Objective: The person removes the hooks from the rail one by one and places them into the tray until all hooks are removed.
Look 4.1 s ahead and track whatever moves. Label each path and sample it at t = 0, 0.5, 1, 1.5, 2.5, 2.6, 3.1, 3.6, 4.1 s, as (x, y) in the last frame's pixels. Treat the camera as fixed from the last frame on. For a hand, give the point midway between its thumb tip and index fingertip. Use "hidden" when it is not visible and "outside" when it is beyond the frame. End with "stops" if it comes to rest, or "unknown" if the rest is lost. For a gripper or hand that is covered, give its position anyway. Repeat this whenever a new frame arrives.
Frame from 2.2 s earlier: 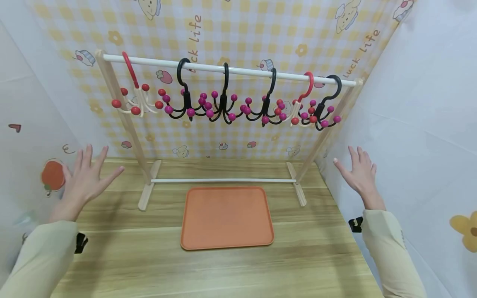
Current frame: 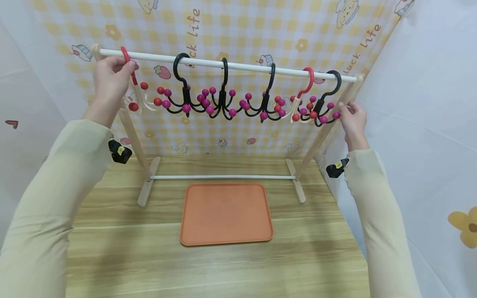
red and cream multi-prong hook: (139, 93) (134, 83) (134, 99) (142, 121) (175, 159) (178, 161) (194, 177) (199, 193) (200, 195)
left hand: (130, 58) (119, 45) (123, 61) (137, 90) (174, 140) (177, 144) (189, 162) (197, 180) (197, 183)

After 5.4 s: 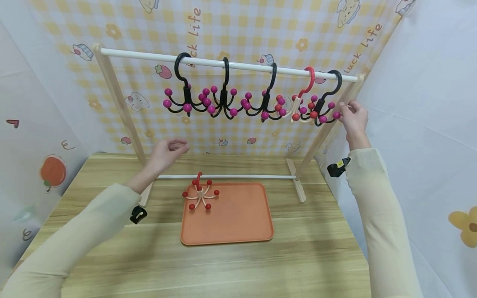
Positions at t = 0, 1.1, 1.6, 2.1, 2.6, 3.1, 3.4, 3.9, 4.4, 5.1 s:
black multi-prong hook with magenta balls: (187, 96) (187, 96) (187, 96) (187, 96) (184, 96) (178, 89) (172, 94) (177, 118) (192, 134) (215, 154)
left hand: (184, 145) (168, 83) (173, 68) (177, 63) (179, 64) (172, 57) (168, 60) (174, 88) (189, 106) (214, 130)

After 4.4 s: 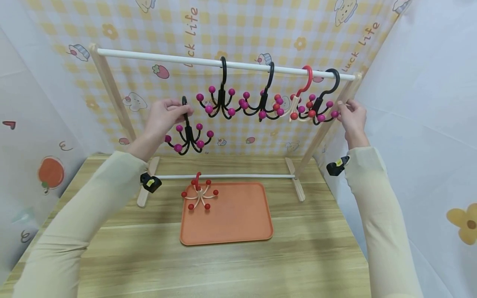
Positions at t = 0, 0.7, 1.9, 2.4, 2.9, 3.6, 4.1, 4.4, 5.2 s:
black multi-prong hook with magenta balls: (189, 134) (213, 154) (230, 188) (227, 193) stops
left hand: (186, 106) (212, 130) (231, 174) (229, 182) (227, 184) (224, 180) (225, 158) (226, 142) (220, 91)

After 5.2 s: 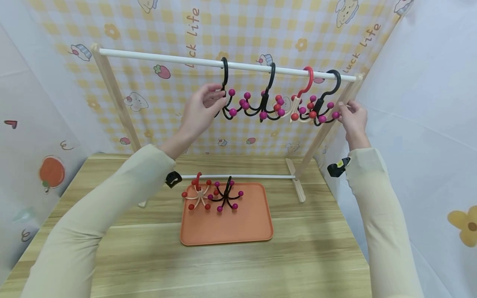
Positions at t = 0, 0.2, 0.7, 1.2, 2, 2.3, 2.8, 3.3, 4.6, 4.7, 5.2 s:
black multi-prong hook with magenta balls: (224, 100) (224, 100) (224, 100) (223, 99) (223, 97) (220, 115) (222, 137) (234, 150) (253, 189) (253, 191) (252, 196)
left hand: (222, 91) (221, 84) (223, 78) (227, 74) (226, 65) (227, 84) (226, 109) (234, 128) (259, 175) (259, 178) (257, 184)

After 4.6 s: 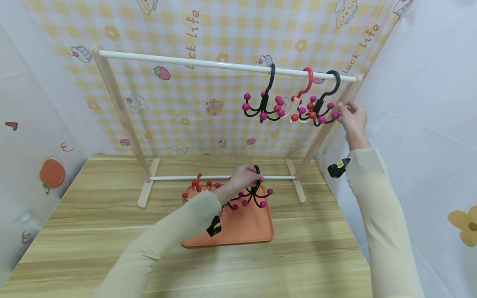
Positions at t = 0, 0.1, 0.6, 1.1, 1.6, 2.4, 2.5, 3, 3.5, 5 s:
left hand: (259, 176) (259, 178) (257, 185) (256, 184) (254, 184) (246, 171) (242, 167) (218, 143) (181, 114) (96, 77)

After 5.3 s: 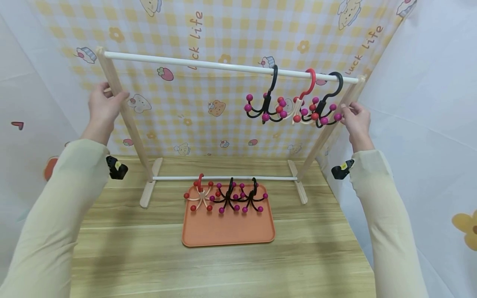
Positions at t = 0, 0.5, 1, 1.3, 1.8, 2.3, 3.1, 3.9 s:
black multi-prong hook with magenta balls: (267, 103) (267, 103) (267, 103) (267, 103) (267, 103) (267, 103) (263, 99) (249, 146)
right hand: (340, 104) (352, 96) (351, 79) (311, 88) (276, 86) (268, 78) (267, 71) (250, 121)

